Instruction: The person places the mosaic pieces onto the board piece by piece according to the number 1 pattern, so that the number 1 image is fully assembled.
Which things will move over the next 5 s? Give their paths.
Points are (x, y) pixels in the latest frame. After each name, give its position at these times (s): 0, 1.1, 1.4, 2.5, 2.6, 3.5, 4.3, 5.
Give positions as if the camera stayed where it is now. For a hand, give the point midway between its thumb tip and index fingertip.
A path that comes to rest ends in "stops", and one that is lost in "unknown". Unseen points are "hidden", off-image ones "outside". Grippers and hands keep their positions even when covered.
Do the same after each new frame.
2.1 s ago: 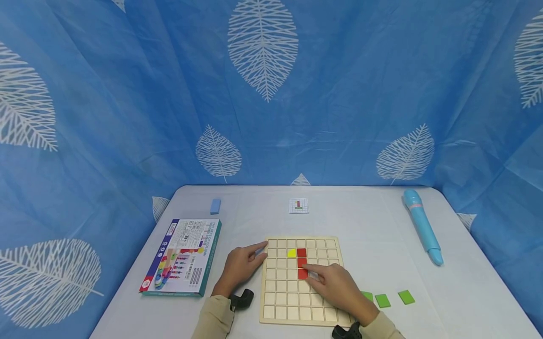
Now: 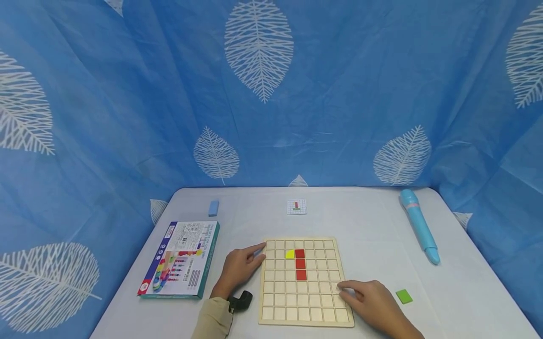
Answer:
green square mosaic tile: (366, 296) (366, 296) (366, 298) (364, 296) (363, 294) (337, 283) (315, 278) (296, 286)
right hand: (340, 293) (370, 298) (370, 301) (369, 299) (368, 297) (342, 287) (319, 282) (298, 289)

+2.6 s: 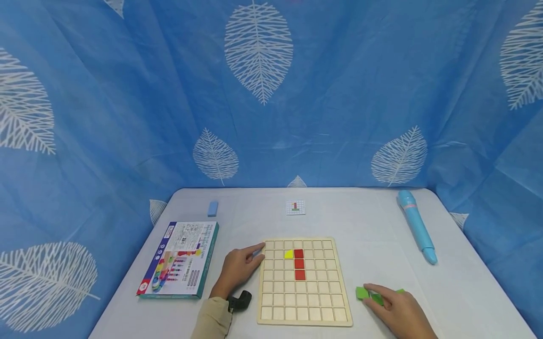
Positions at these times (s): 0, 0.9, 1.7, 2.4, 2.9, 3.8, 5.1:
green square mosaic tile: (361, 293) (336, 282) (314, 277) (295, 285) (290, 285) stops
right hand: (366, 296) (340, 286) (318, 281) (297, 288) stops

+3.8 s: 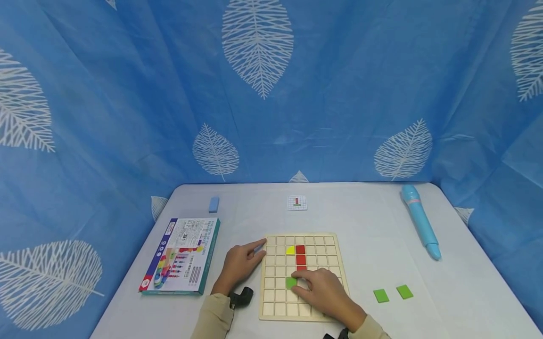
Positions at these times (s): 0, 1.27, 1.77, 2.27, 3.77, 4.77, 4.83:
right hand: (292, 284) (295, 285) (295, 286) (310, 284) (382, 298) (386, 299) (386, 299)

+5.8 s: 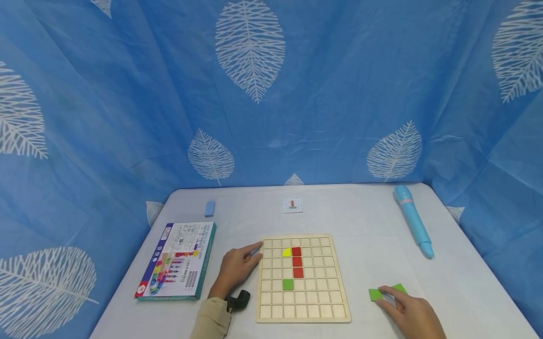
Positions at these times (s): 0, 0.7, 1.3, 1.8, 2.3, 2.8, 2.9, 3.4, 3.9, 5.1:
green square mosaic tile: (376, 295) (359, 291) (346, 289) (333, 287) (320, 287) (309, 286) (308, 286) (303, 284) stops
right hand: (382, 299) (364, 294) (349, 293) (337, 291) (323, 289) (313, 289) (311, 289) (305, 288) stops

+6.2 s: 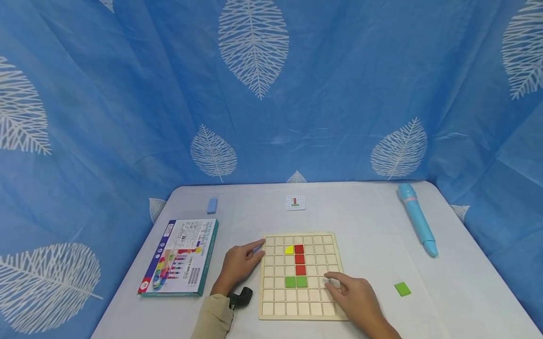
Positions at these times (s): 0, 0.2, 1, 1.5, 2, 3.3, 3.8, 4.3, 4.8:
green square mosaic tile: (402, 288) (402, 288) (402, 288) (403, 289) (403, 288) (385, 269) (365, 268) (343, 270) (324, 274)
right hand: (327, 283) (340, 282) (398, 290) (411, 292) (411, 294) (387, 272) (367, 270) (344, 273) (324, 277)

